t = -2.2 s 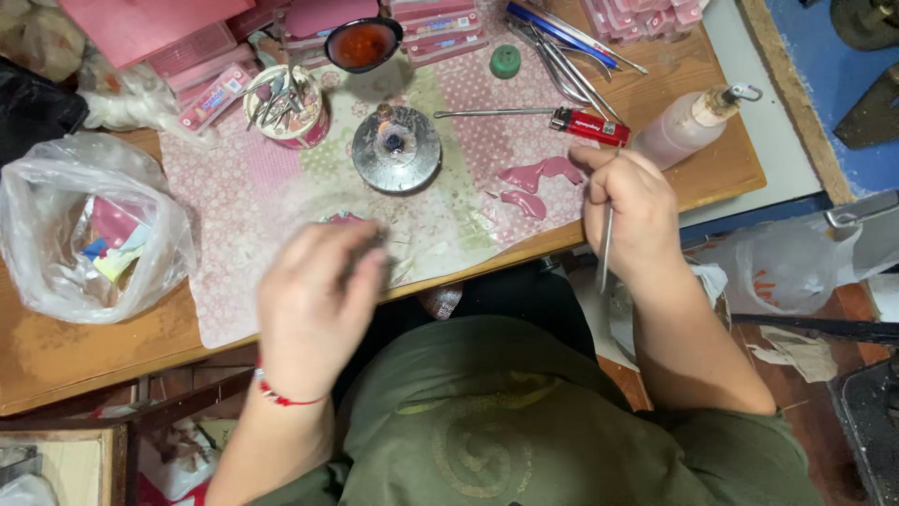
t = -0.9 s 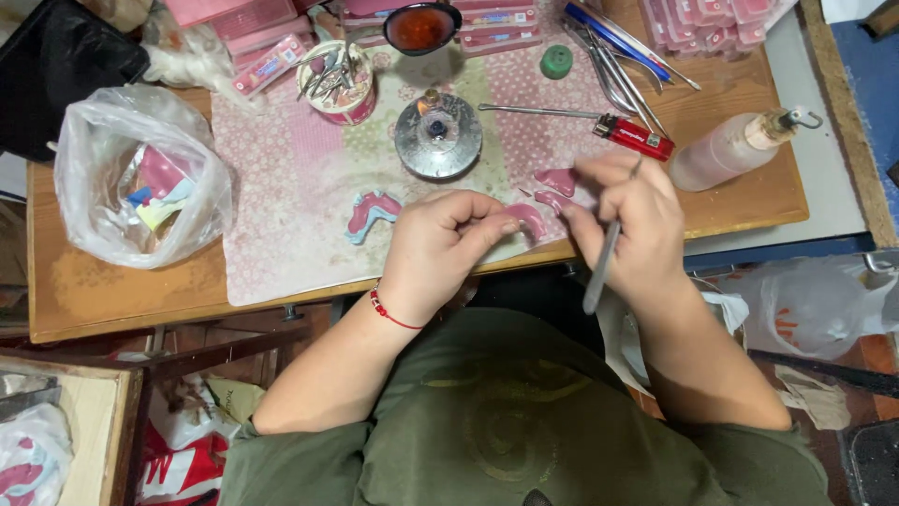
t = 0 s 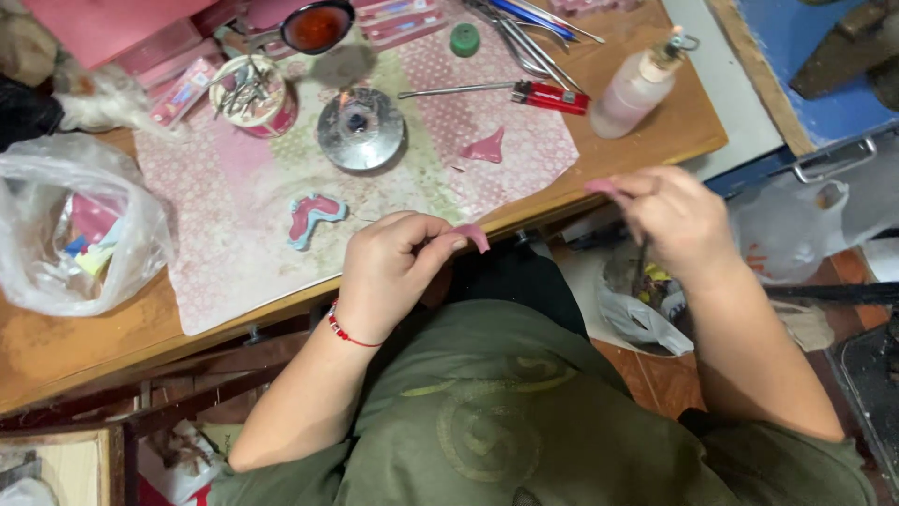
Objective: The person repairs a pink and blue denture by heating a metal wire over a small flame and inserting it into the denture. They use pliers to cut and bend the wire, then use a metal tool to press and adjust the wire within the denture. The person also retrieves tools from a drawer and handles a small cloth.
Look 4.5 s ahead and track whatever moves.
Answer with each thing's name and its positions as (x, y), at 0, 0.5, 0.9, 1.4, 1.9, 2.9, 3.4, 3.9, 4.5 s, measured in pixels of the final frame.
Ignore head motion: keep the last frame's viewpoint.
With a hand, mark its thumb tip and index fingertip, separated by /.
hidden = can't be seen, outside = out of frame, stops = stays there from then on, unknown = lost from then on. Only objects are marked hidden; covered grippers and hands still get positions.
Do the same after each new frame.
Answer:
metal scalpel: (641, 260) (659, 277) (672, 289) (686, 302) (517, 214) (549, 183) (534, 172) (551, 157) (523, 236)
curved pink wax piece: (473, 235) (446, 248) (442, 264) (353, 206) (340, 112) (308, 103) (339, 117) (434, 190) (467, 194)
left hand: (460, 236)/(452, 236) (434, 250)/(420, 256) (426, 264)/(413, 269) (332, 215)/(328, 221) (319, 102)/(316, 128) (291, 104)/(294, 124) (321, 119)/(326, 135) (412, 191)/(411, 197) (448, 199)/(441, 210)
right hand: (603, 190)/(625, 225) (592, 234)/(595, 244) (570, 216)/(558, 221) (644, 251)/(671, 276) (452, 182)/(498, 201) (511, 149)/(490, 154) (489, 149)/(515, 148) (514, 138)/(535, 131) (490, 234)/(502, 230)

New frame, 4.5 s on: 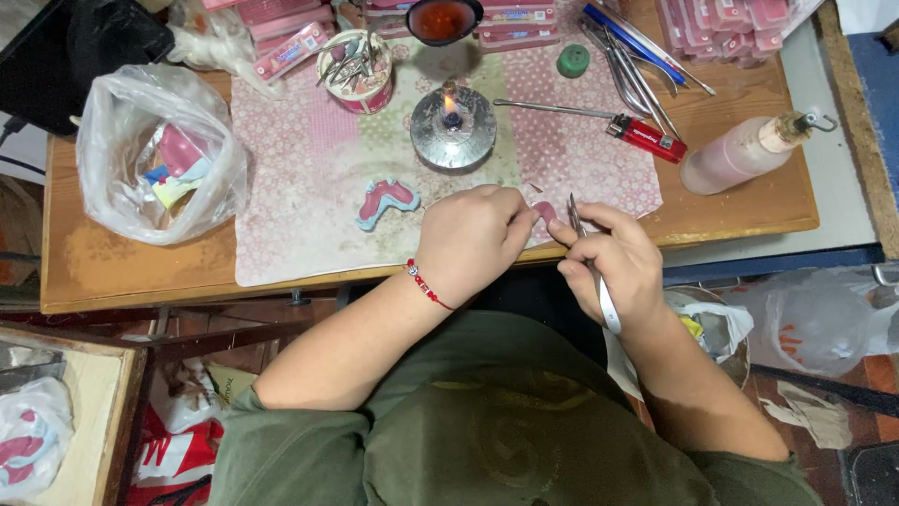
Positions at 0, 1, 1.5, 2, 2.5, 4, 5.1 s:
metal scalpel: (594, 271) (625, 250) (627, 207) (624, 204) (632, 206) (635, 242) (554, 255)
curved pink wax piece: (544, 214) (542, 210) (457, 111) (430, 106) (426, 104) (514, 213) (516, 210)
left hand: (527, 215)/(515, 223) (524, 207)/(513, 213) (435, 107)/(431, 129) (409, 105)/(404, 122) (402, 103)/(399, 123) (521, 263)/(518, 225) (518, 254)/(513, 219)
right hand: (563, 261)/(573, 259) (586, 241)/(599, 236) (585, 183)/(605, 186) (582, 184)/(606, 189) (589, 190)/(613, 185) (635, 214)/(586, 215) (527, 225)/(537, 244)

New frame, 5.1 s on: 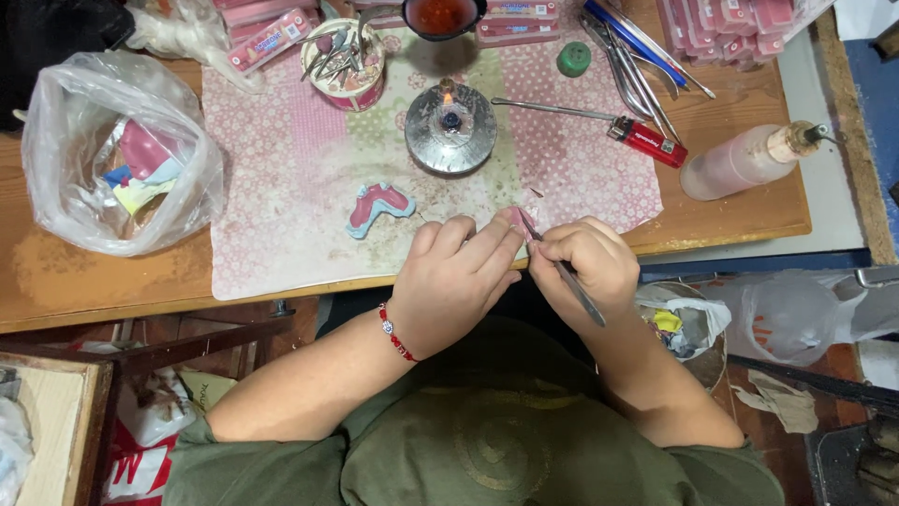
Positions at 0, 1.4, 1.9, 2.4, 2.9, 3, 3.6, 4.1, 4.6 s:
metal scalpel: (560, 267) (564, 290) (607, 327) (621, 189) (574, 121) (603, 162) stops
curved pink wax piece: (520, 219) (522, 221) (520, 225) (527, 233) (527, 230) (522, 230) (568, 311) (663, 384) (772, 391)
left hand: (522, 266)/(517, 229) (521, 264)/(519, 228) (523, 269)/(519, 231) (502, 231)/(504, 232) (491, 223)/(506, 207) (510, 225)/(511, 207) (567, 307)/(554, 293) (670, 365)/(657, 370) (785, 404)/(769, 381)
right hand: (532, 236)/(542, 256) (541, 256)/(552, 282) (563, 295)/(569, 310) (595, 200)/(601, 144) (583, 155)/(583, 160) (561, 191)/(553, 189) (568, 307)/(570, 313) (815, 369)/(808, 370) (771, 392)/(809, 377)

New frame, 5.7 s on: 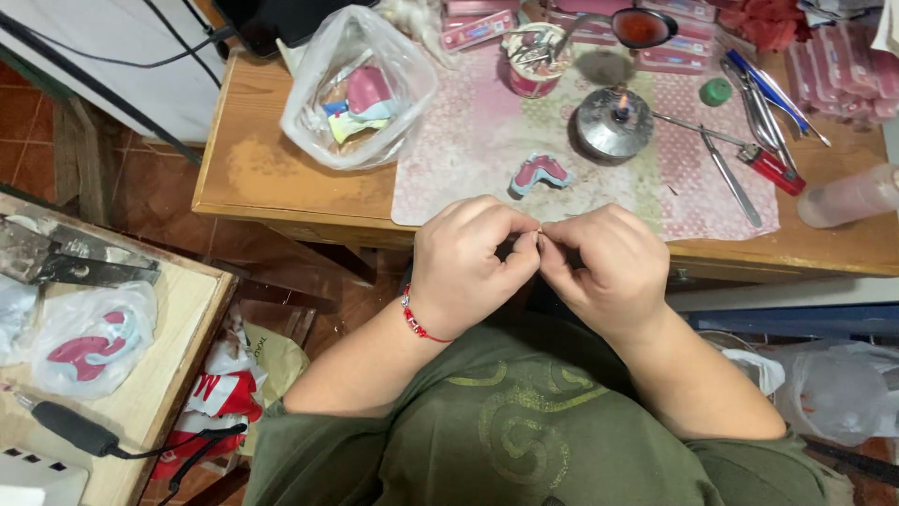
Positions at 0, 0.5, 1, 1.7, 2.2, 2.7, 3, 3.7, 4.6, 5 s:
pink and blue denture model: (539, 173) (539, 173) (539, 173) (539, 173) (539, 173) (539, 173) (539, 173) (549, 186) stops
curved pink wax piece: (541, 231) (694, 290) (833, 343) (702, 187) (629, 100) (596, 147) (575, 169) (562, 164) (565, 169) hidden
left hand: (531, 224)/(530, 232) (588, 268)/(590, 266) (825, 348)/(859, 319) (574, 192)/(577, 189) (544, 204)/(547, 132) (539, 163)/(544, 122) (552, 131)/(559, 130) (551, 168)/(559, 165) (555, 171)/(556, 164) (562, 167)/(555, 166)
right hand: (541, 231)/(543, 231) (608, 271)/(622, 281) (864, 339)/(865, 338) (620, 178)/(622, 180) (653, 107)/(649, 114) (626, 138)/(623, 148) (589, 171)/(593, 177) (574, 172)/(583, 181) stops

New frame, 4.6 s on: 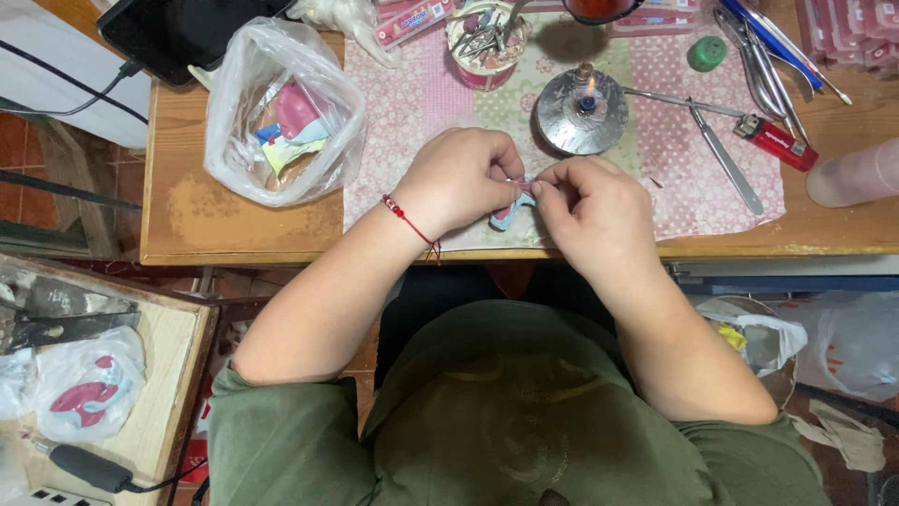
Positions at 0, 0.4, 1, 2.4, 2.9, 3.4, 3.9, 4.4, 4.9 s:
pink and blue denture model: (511, 205) (512, 207) (510, 207) (511, 196) (524, 202) (525, 219) (580, 242) (602, 219) (598, 190)
left hand: (511, 191)/(514, 180) (518, 186)/(513, 182) (518, 188)/(518, 183) (514, 190)/(503, 184) (510, 199)/(503, 177) (508, 270)/(535, 176) (588, 280)/(576, 158) (618, 255)/(588, 148) (600, 221)/(575, 146)
right hand: (540, 186)/(546, 185) (541, 190)/(545, 191) (536, 191)/(550, 195) (534, 189)/(549, 195) (542, 217)/(547, 194) (551, 214)/(543, 194) (582, 221)/(578, 182) (628, 220)/(633, 181) outside

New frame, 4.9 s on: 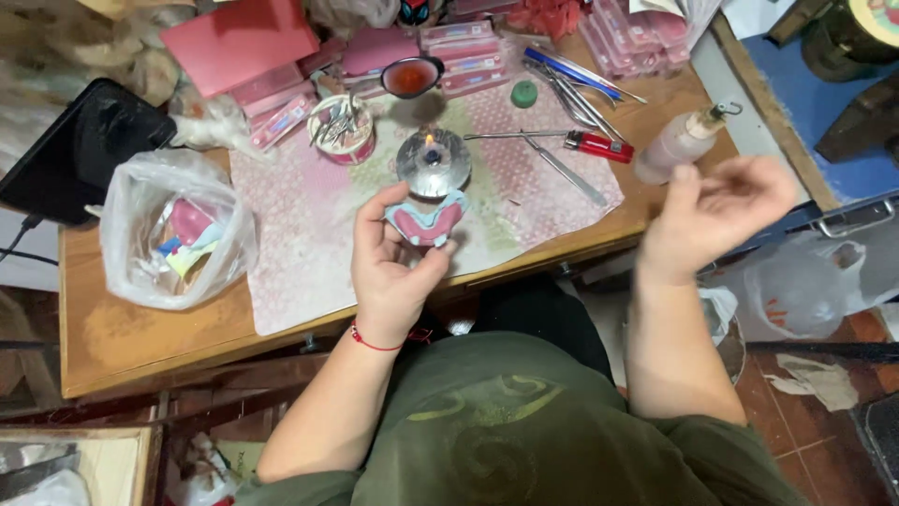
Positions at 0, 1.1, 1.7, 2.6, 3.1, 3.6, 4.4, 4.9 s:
pink and blue denture model: (426, 222) (426, 204) (429, 220) (455, 240) (449, 231) (409, 232) (346, 240) (346, 240)
plastic squeeze-bottle alcohol torch: (677, 145) (472, 257) (588, 201) (680, 150) stops
wooden tool drawer: (565, 264) hidden hidden hidden hidden hidden (588, 315) (593, 343)
orange-red utility knife: hidden hidden hidden hidden hidden hidden (601, 300) (564, 337)
left hand: (453, 246)/(409, 192) (431, 227)/(388, 179) (436, 246)/(394, 191) (419, 243)/(424, 220) (424, 241)/(425, 216) (388, 238)/(403, 225) (323, 303)/(326, 265) (455, 421)/(464, 400)
right hand: (689, 161)/(743, 164) (445, 290)/(458, 226) (556, 233)/(597, 169) (488, 307)/(497, 276) (455, 293)/(465, 283) (582, 222)/(617, 210) (618, 402)/(608, 384) (582, 347)/(595, 346)

